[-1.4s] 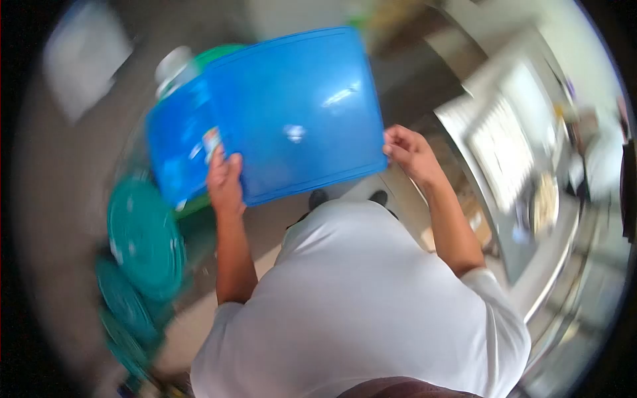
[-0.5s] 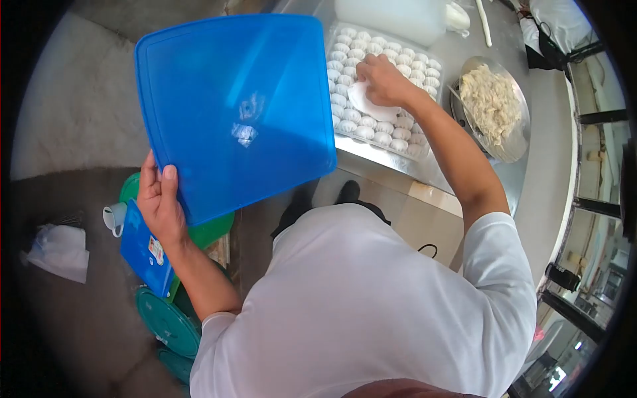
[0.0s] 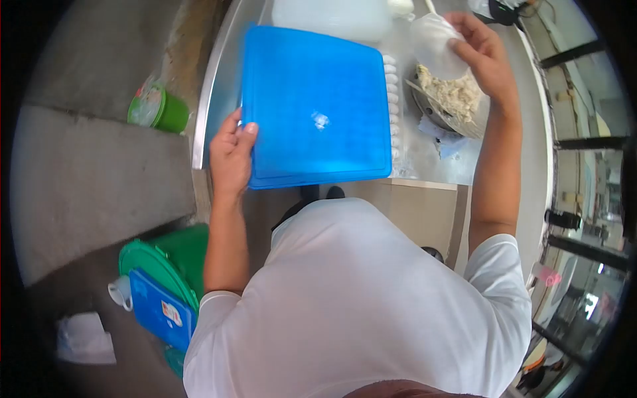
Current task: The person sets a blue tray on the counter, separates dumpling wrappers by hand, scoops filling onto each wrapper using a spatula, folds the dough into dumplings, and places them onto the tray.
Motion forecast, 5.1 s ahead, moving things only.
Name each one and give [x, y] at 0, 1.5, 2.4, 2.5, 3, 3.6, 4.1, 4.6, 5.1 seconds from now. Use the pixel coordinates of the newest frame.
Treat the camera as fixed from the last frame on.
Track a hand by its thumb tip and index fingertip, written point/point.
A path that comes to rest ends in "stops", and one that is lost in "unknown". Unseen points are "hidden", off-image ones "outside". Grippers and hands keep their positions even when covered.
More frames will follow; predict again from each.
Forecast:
blue plastic tray lid: [318, 107] [331, 108] [333, 111] [333, 108] stops
clear plastic tray: [330, 14] [330, 14] [330, 14] [330, 14] [330, 14] [330, 14] [330, 14] outside outside
stack of white dumpling wrappers: [438, 46] [338, 126] stops
left hand: [252, 122]/[248, 105] [265, 112]/[264, 110] [279, 44]/[279, 51] [275, 56]/[274, 62] [265, 151]/[261, 149] [266, 151]/[262, 155] [269, 106]/[252, 98] [279, 10]/[268, 9] [273, 4]/[272, 5]
right hand: [451, 41]/[440, 20] [395, 128]/[394, 133] [394, 60]/[391, 66] [394, 75]/[393, 80] [391, 159]/[393, 157] [390, 161]/[387, 162] stops

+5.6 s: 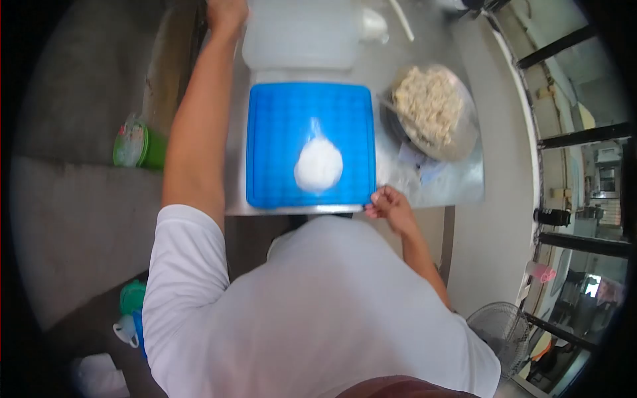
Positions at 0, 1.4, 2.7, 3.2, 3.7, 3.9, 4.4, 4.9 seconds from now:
clear plastic tray: [303, 28] [309, 139] stops
stack of white dumpling wrappers: [318, 165] [406, 164] [334, 143] [333, 134] [330, 145] [330, 146] [331, 150] [293, 149]
left hand: [234, 1]/outside [244, 183]/[237, 160] [317, 130]/[320, 118] [321, 138]/[321, 127] [325, 143]/[331, 136] [324, 144]/[330, 137] [318, 145]/[328, 138] [282, 137]/[275, 119]
right hand: [374, 192]/[374, 198] [415, 154]/[413, 137] [348, 130]/[335, 116] [347, 133]/[358, 121] [336, 143]/[339, 137] [335, 145]/[337, 137] [336, 147]/[331, 138] [390, 134]/[380, 114]

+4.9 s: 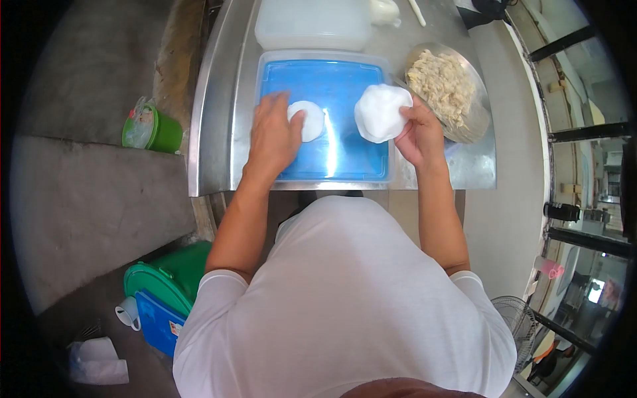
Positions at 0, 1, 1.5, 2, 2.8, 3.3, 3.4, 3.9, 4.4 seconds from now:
stack of white dumpling wrappers: [306, 120] [290, 113] [290, 113] [317, 127] [336, 113] stops
white dumpling wrapper: hidden hidden hidden [422, 140] [462, 176] [459, 168] [459, 168] [459, 164] [469, 156]
metal spatula: [410, 93] [410, 93] [410, 93] [410, 93] [442, 108] [445, 103] [446, 102] [442, 109] [457, 145]
left hand: [295, 108]/[288, 90] [334, 121]/[338, 113] [328, 114]/[333, 113] [315, 119]/[307, 101] [421, 105]/[427, 100] [426, 111]/[433, 106] [427, 101]/[432, 95] [423, 107]/[432, 102] [432, 140]/[443, 139]
right hand: [403, 107]/[393, 88] [349, 120]/[345, 118] [343, 121]/[338, 120] [439, 137]/[427, 121] [478, 169]/[465, 161] [476, 160]/[461, 154] [475, 161]/[461, 154] [475, 157]/[461, 149] [488, 150]/[474, 138]

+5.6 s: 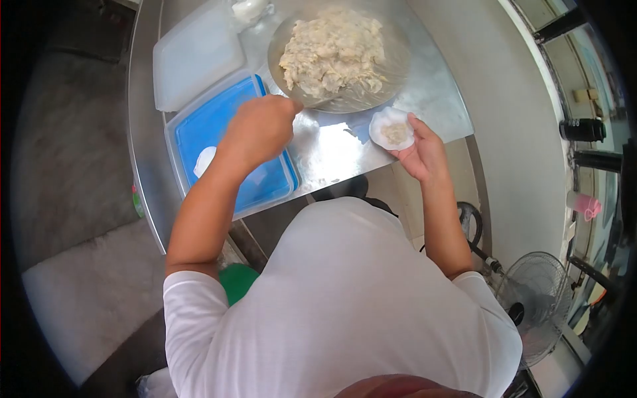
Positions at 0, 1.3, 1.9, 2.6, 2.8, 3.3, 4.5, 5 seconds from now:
white dumpling wrapper: [392, 129] [376, 129] [373, 128] [385, 123] [381, 121] [374, 124] [183, 241] [164, 270]
metal spatula: [318, 103] [315, 106] [311, 106] [340, 125] [345, 132] [329, 97] [273, 120] [273, 120]
left hand: [279, 114]/[295, 104] [270, 116]/[287, 105] [261, 116]/[282, 105] [290, 143]/[312, 128] [302, 149]/[323, 136] [313, 104]/[314, 82] [197, 251]/[184, 221] [177, 278]/[156, 260]
right hand: [411, 113]/[392, 109] [391, 109]/[372, 107] [389, 109]/[371, 105] [407, 105]/[383, 101] [407, 105]/[382, 99] [396, 104]/[374, 99] [205, 258]/[189, 215] [172, 272]/[166, 261]

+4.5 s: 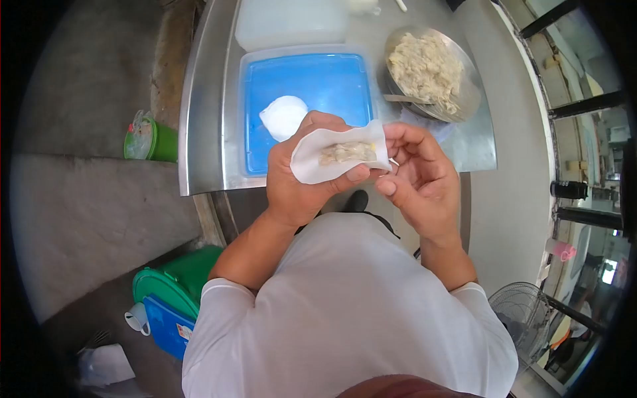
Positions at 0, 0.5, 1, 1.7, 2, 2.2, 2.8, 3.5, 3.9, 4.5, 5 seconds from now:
white dumpling wrapper: [340, 154] [264, 192] [251, 193] [266, 186] [273, 189] [279, 187] [295, 174] [385, 148] [353, 115] [333, 76] [358, 56]
left hand: [369, 170]/[355, 131] [294, 207]/[279, 166] [281, 214]/[269, 173] [280, 204]/[271, 170] [286, 205]/[279, 173] [288, 203]/[280, 172] [289, 183]/[286, 155] [376, 139]/[379, 121] [346, 112]/[350, 94] [335, 79]/[328, 65] [357, 55]/[358, 46]
right hand: [379, 180]/[392, 123] [301, 193]/[300, 173] [281, 201]/[279, 184] [288, 203]/[289, 186] [294, 198]/[295, 183] [294, 189]/[296, 175] [308, 181]/[310, 168] [398, 141]/[395, 131] [380, 115]/[376, 114] [367, 117]/[364, 120] [392, 137]/[390, 139]

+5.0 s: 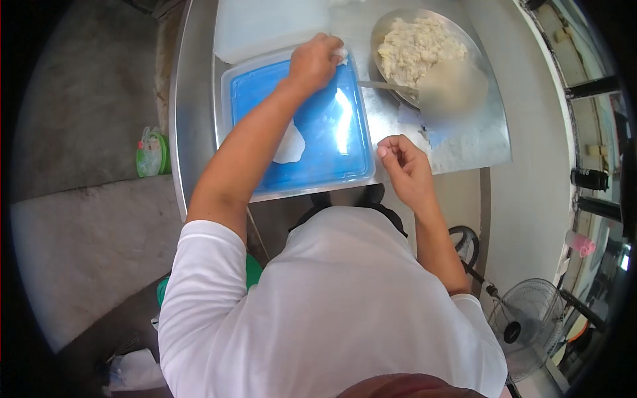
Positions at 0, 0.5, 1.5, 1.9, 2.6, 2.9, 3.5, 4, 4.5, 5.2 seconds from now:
stack of white dumpling wrappers: [289, 144] [289, 144] [289, 144] [274, 126] [282, 120] [275, 118] [269, 138] stops
white dumpling wrapper: hidden hidden hidden hidden hidden [296, 126] [335, 144] [430, 139] [451, 152] [445, 145]
metal spatula: [390, 87] [390, 87] [390, 87] [390, 87] [390, 87] [390, 87] [390, 87] [390, 87] [420, 88] [405, 90]
left hand: [339, 54]/[340, 44] [341, 55]/[341, 41] [253, 78]/[245, 74] [255, 125]/[258, 107] [272, 125]/[279, 114] [260, 124]/[268, 107] [326, 133]/[334, 114] [429, 128]/[430, 110] [390, 84]/[406, 78] [368, 85]/[383, 81]
right hand: [380, 148]/[380, 149] [377, 148]/[378, 150] [305, 124]/[305, 113] [273, 119]/[274, 113] [279, 121]/[286, 115] [293, 115]/[293, 111] [347, 123]/[337, 112] [451, 132]/[427, 115] [464, 140]/[447, 134] [465, 131]/[446, 127]

